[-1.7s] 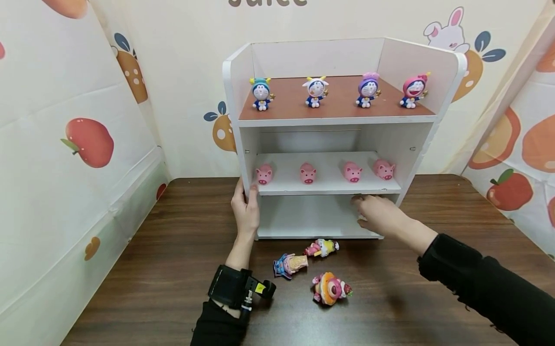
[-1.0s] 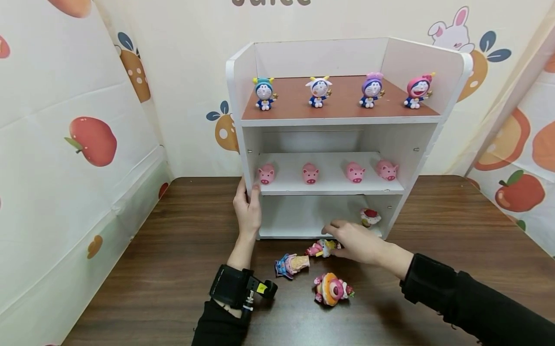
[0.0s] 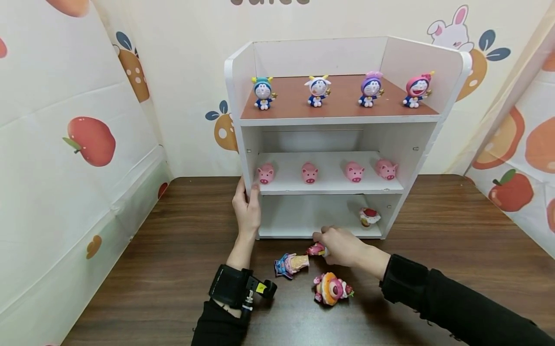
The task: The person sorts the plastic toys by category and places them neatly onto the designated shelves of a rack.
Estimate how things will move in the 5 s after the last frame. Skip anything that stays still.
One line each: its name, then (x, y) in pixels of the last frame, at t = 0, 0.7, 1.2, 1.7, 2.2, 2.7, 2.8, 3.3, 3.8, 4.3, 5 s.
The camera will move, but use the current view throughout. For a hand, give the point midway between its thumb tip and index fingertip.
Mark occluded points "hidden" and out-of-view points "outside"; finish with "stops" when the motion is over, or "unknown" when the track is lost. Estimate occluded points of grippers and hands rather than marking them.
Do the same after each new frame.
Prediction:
pink bear figurine in yellow and white cupcake: (319, 250) (328, 245) (342, 244) (342, 245) (342, 245) (346, 244) (347, 244) (345, 242) (346, 240) (345, 240) (340, 222)
right hand: (324, 254) (328, 251) (340, 248) (340, 239) (339, 237) (353, 235) (355, 235) (350, 232) (339, 238) (340, 244) (336, 225)

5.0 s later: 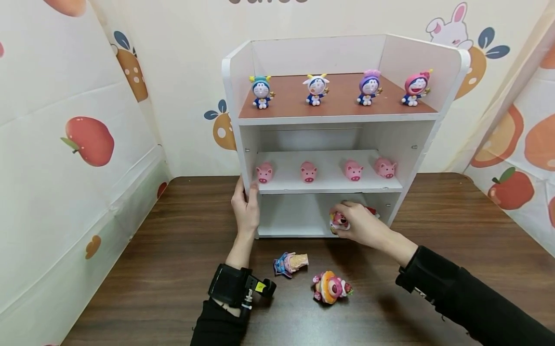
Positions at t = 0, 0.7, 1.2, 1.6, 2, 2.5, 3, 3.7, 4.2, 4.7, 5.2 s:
pink bear figurine with orange ring: (330, 287) (330, 287) (330, 287) (330, 287) (330, 287) (330, 287) (329, 287) (331, 287) (343, 278) stops
right hand: (335, 224) (336, 216) (335, 217) (336, 213) (341, 219) (340, 259) (336, 282) (333, 287) (343, 278) (341, 277) (340, 274)

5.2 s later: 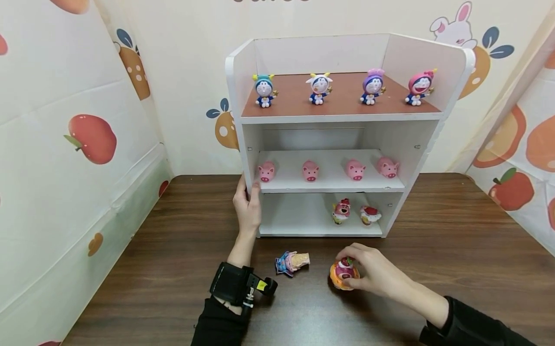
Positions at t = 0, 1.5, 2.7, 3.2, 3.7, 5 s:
pink bear figurine with orange ring: (344, 274) (312, 227) (307, 215) stops
right hand: (342, 274) (309, 228) (304, 216) (306, 211) (322, 217) (421, 163)

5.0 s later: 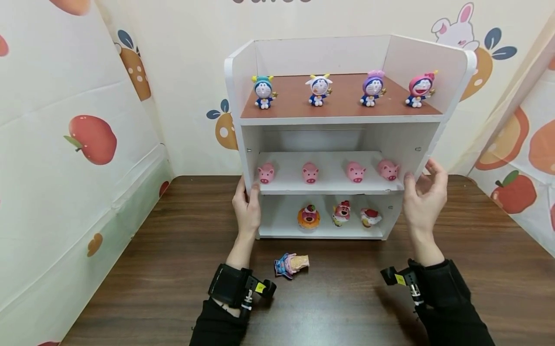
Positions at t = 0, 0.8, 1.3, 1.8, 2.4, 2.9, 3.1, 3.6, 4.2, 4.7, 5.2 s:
blue-topped ice cream cone figurine: (291, 264) (291, 264) (291, 264) (291, 264) (291, 264) (292, 264) (292, 263) (283, 256) (290, 256) stops
left hand: (252, 177) (246, 168) (283, 190) (309, 233) (289, 252) (288, 265) (289, 267) (281, 257) (292, 257) (298, 257) (294, 262)

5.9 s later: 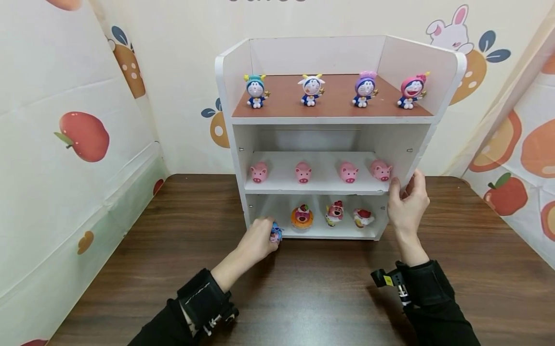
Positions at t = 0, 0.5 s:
blue-topped ice cream cone figurine: (276, 234) (274, 220)
left hand: (274, 239) (271, 225)

